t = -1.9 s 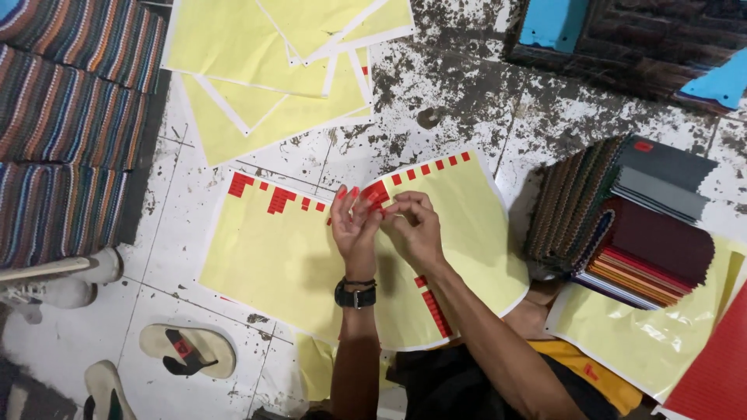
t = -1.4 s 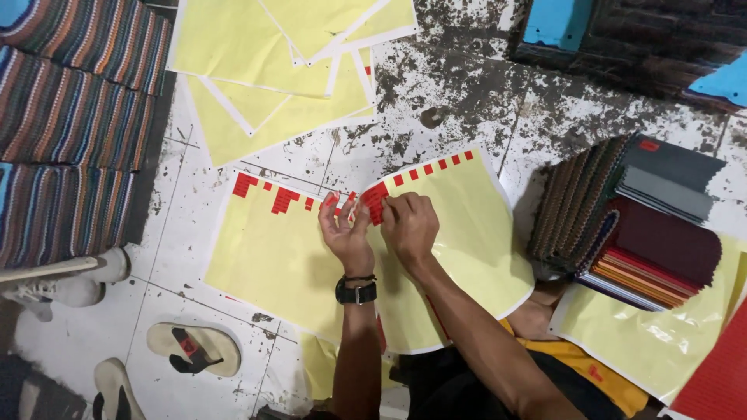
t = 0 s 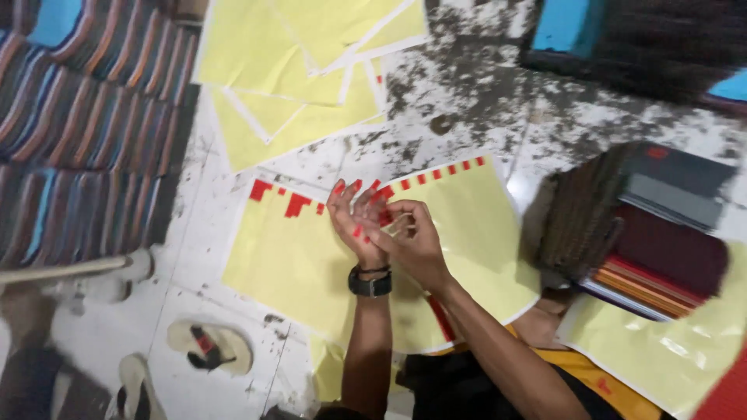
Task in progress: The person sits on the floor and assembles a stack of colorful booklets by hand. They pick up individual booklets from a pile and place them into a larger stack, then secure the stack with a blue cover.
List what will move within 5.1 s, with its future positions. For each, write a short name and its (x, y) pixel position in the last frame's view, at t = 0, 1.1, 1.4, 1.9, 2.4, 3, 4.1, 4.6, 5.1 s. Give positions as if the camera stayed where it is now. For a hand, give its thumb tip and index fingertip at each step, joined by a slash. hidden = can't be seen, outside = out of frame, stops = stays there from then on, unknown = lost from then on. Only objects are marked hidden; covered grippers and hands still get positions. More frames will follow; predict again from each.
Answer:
fabric swatch booklet with blue cover: (665, 233) (649, 236) (650, 235) (654, 237) (654, 237) (654, 237) (635, 240) (647, 239) (647, 239)
small red sticker: hidden (629, 131) (619, 136) (648, 157) (661, 153) (644, 157) hidden hidden hidden
small red sticker: hidden hidden hidden (650, 129) (655, 130) hidden hidden (646, 145) (646, 158)
small red sticker: (357, 232) (588, 176) (582, 181) (589, 195) (594, 205) hidden hidden (587, 184) hidden
small red sticker: (366, 239) (578, 187) (574, 190) (579, 204) (584, 214) hidden hidden (577, 192) hidden
left hand: (345, 207)/(340, 186) (633, 138)/(637, 132) (622, 150)/(625, 137) (616, 174)/(660, 152) (617, 186)/(672, 149) (600, 152)/(618, 135) (635, 159)/(646, 141) (626, 154)/(652, 127) (623, 159)/(661, 127)
right hand: (373, 237)/(390, 208) (664, 174)/(669, 186) (663, 174)/(680, 186) (668, 170)/(660, 162) (664, 169)/(657, 164) (653, 171)/(647, 165) (649, 167)/(654, 158) (672, 168)/(666, 158) (655, 168)/(651, 165)

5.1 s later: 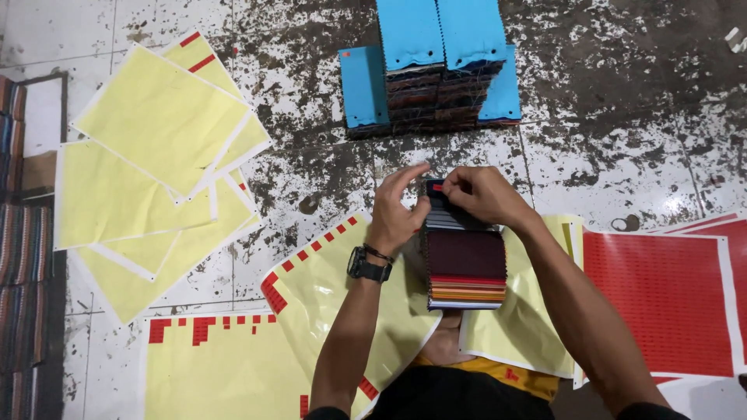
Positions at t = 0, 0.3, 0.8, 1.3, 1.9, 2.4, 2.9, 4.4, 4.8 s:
left hand: (420, 196)/(429, 167) (405, 194)/(418, 184) (416, 189)/(430, 186) (410, 191)/(428, 175) (417, 191)/(423, 169) (406, 196)/(420, 188) (416, 192)/(431, 187) (400, 195)/(414, 189) (417, 190)/(431, 187)
right hand: (445, 193)/(444, 191) (447, 189)/(447, 189) (445, 196)/(445, 192) (457, 186)/(462, 191) (445, 197)/(442, 198) (444, 188)/(447, 190) (450, 189)/(449, 177) (444, 189)/(443, 189) (445, 199)/(445, 193)

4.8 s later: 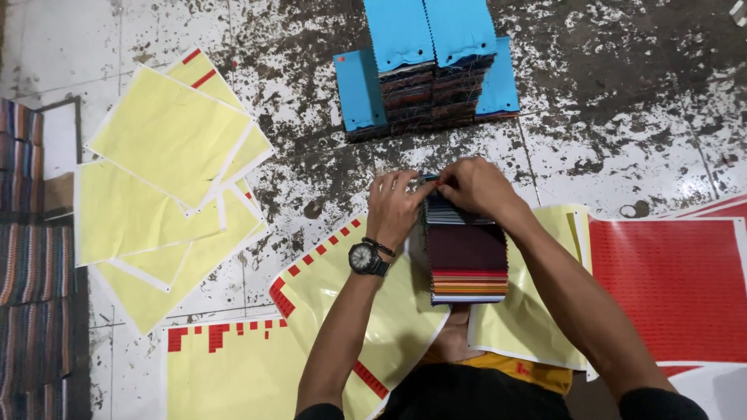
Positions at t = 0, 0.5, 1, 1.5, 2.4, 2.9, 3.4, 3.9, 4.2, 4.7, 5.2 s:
small red sticker: hidden hidden (420, 200) (426, 197) (433, 183) (434, 184) hidden hidden hidden hidden hidden
small red sticker: hidden hidden (420, 211) hidden hidden hidden (413, 202) (435, 195) (436, 187) stops
left hand: (417, 189)/(431, 186) (401, 193)/(419, 176) (427, 162)/(434, 155) (427, 160)/(429, 156) (415, 187)/(427, 186) (406, 190)/(419, 186) (419, 158)/(430, 149) (430, 151)/(436, 148) (399, 159)/(402, 151) (426, 188)/(426, 175) (430, 187)/(428, 171)
right hand: (446, 197)/(446, 191) (448, 178)/(451, 178) (433, 202)/(426, 199) (432, 201)/(432, 201) (441, 190)/(445, 189) (452, 184)/(452, 180) (440, 204)/(435, 198) (435, 199)/(436, 200) (447, 193)/(442, 190) (441, 191)/(440, 190) (440, 191)/(445, 191)

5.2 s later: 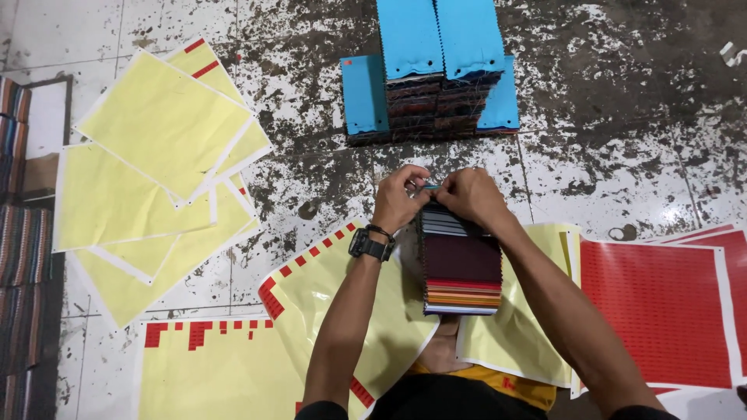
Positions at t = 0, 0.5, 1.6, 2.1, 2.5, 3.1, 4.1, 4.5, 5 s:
fabric swatch booklet with blue cover: (461, 251) (460, 248) (462, 245) (464, 244) (462, 246) (452, 271) (461, 270) (462, 274) (454, 242)
left hand: (428, 193)/(428, 176) (425, 189)/(427, 175) (425, 228)/(442, 170) (445, 191)/(441, 172) (443, 191)/(439, 167) (449, 205)/(457, 205) (465, 237)/(479, 229) (465, 251)/(476, 233) (415, 155)/(442, 162)
right hand: (438, 197)/(443, 197) (460, 192)/(462, 188) (460, 214)/(447, 183) (453, 195)/(451, 178) (457, 204)/(452, 181) (436, 283)/(454, 242) (465, 319)/(465, 323) (459, 327)/(460, 292) (482, 232)/(467, 199)

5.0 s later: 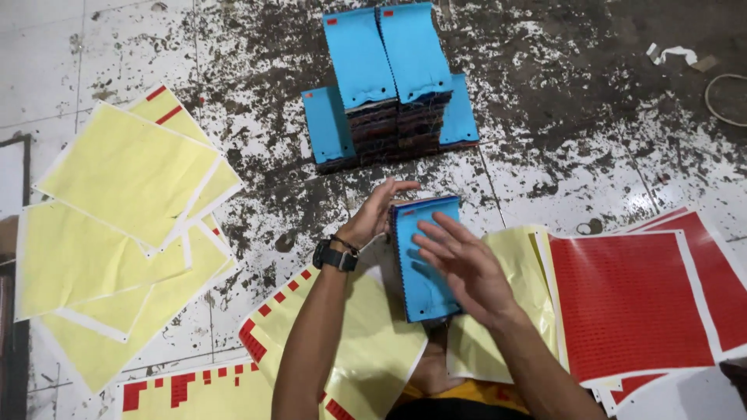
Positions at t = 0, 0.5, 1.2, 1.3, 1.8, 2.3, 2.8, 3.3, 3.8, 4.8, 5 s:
fabric swatch booklet with blue cover: (427, 259) (431, 260) (346, 155) (329, 142) (315, 123) (325, 120) (321, 116) (320, 117) (331, 118) (325, 111) (325, 111)
stack of fabric swatch booklets: (428, 229) (428, 229) (428, 229) (428, 229) (428, 229) (428, 229) (428, 229) (428, 229) (428, 229) (433, 247) (430, 248)
left hand: (380, 178)/(409, 181) (418, 221)/(404, 184) (320, 97)/(304, 83) (302, 90)/(291, 73) (298, 80)/(292, 75) (320, 86)/(314, 81) (316, 86)/(311, 81) (307, 79)/(309, 82) (295, 68)/(314, 80) (406, 239)/(388, 215) (408, 241)/(384, 222)
right hand: (451, 247)/(434, 215) (434, 252)/(467, 204) (371, 202)/(381, 203) (356, 187)/(352, 185) (336, 155)/(343, 158) (340, 147)/(346, 155) (334, 144)/(340, 147) (333, 142)/(349, 157) (349, 148)/(359, 160) (456, 204)/(442, 182) (459, 194)/(444, 177)

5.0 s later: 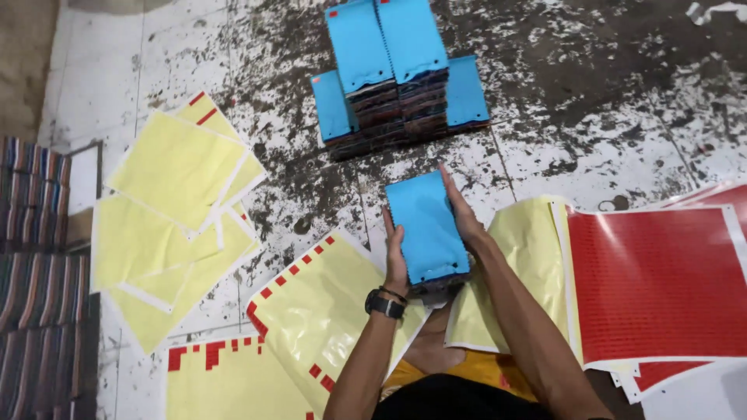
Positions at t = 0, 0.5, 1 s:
right hand: (447, 174)/(439, 161) (449, 178)/(442, 165) (465, 207)/(462, 186)

